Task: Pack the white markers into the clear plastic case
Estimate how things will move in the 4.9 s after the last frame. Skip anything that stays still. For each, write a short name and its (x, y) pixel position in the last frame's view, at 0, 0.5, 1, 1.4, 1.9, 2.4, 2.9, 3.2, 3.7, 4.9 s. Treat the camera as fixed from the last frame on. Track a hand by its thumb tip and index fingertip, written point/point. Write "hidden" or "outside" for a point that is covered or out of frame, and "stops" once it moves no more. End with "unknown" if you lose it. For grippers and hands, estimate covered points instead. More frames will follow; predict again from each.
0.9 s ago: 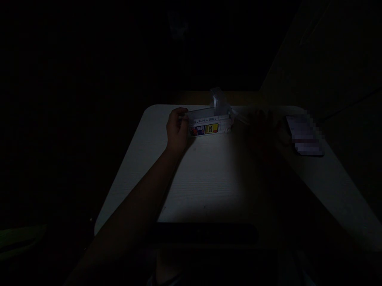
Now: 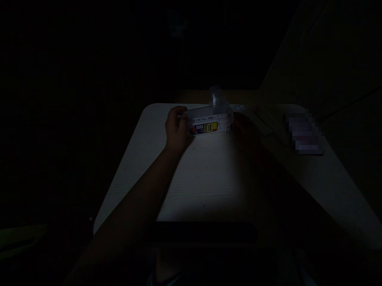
bunch of white markers: (210, 118) (211, 118) (211, 118) (212, 119) (215, 119) (214, 119) (217, 119) (214, 118) (217, 119) (247, 118)
right hand: (233, 123)/(228, 116) (233, 124)/(227, 117) (233, 122)/(229, 118) (230, 124)/(229, 119) (236, 121)/(234, 117) (232, 123)/(231, 119) (239, 126)/(236, 115) (231, 132)/(229, 114) (235, 129)/(232, 118) (247, 127)/(249, 115)

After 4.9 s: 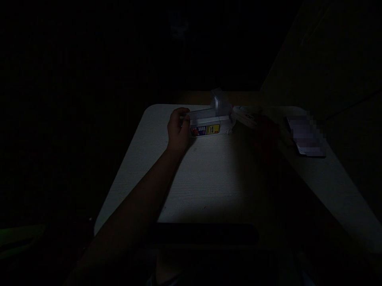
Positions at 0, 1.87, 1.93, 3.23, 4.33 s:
right hand: (249, 129)/(251, 117) (231, 127)/(224, 122) (231, 127)/(224, 122) unknown

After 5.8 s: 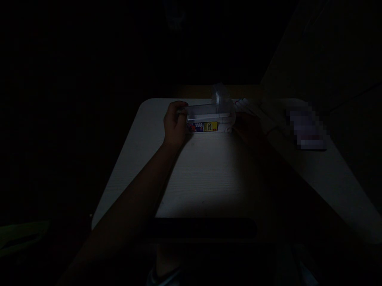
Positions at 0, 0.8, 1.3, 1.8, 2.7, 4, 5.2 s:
bunch of white markers: (211, 117) (212, 118) (212, 118) (213, 118) (221, 119) (214, 118) (220, 118)
right hand: (231, 121)/(228, 118) (230, 120)/(228, 120) (229, 120)/(227, 120) (229, 118)/(229, 118) (245, 116)/(239, 115) (233, 128)/(227, 116) (237, 125)/(232, 114)

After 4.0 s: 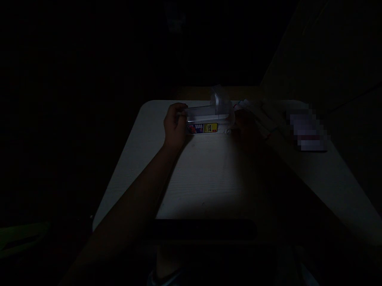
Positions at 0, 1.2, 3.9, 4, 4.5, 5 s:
clear plastic case with hinged lid: (206, 120) (205, 120) (198, 115) (198, 115) (200, 121) (201, 121)
bunch of white markers: (214, 119) (220, 119) hidden (241, 120) (249, 122) (249, 122)
left hand: (185, 113)/(187, 107) (184, 113)/(186, 108) (175, 108)/(178, 108) (174, 109)/(177, 108) (172, 111)/(178, 111) (173, 114)/(178, 112)

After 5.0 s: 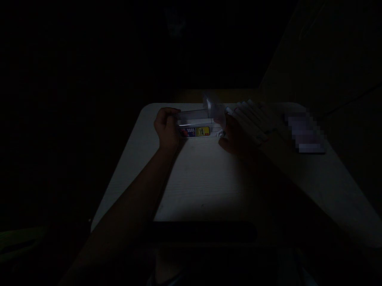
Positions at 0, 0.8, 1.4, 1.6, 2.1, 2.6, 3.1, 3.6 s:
white marker: (203, 126) (203, 126) (203, 126) (204, 130) (205, 131) (209, 133) (220, 134) (213, 133)
right hand: (221, 139)/(214, 122) (219, 140)/(214, 125) (219, 140)/(215, 124) (219, 141)/(215, 125) (218, 140)/(216, 132) (222, 140)/(221, 131) (233, 139)/(229, 131) (227, 138)/(222, 131)

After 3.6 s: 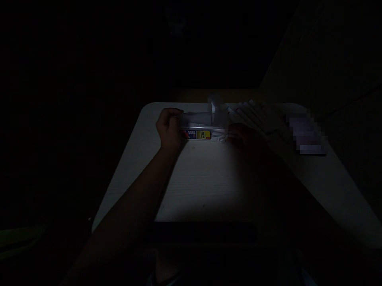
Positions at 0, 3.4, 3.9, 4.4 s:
white marker: (215, 133) (247, 131) (247, 131) hidden
right hand: (228, 138)/(223, 131) (261, 124)/(272, 120) (269, 123)/(272, 122) (235, 132)/(227, 124)

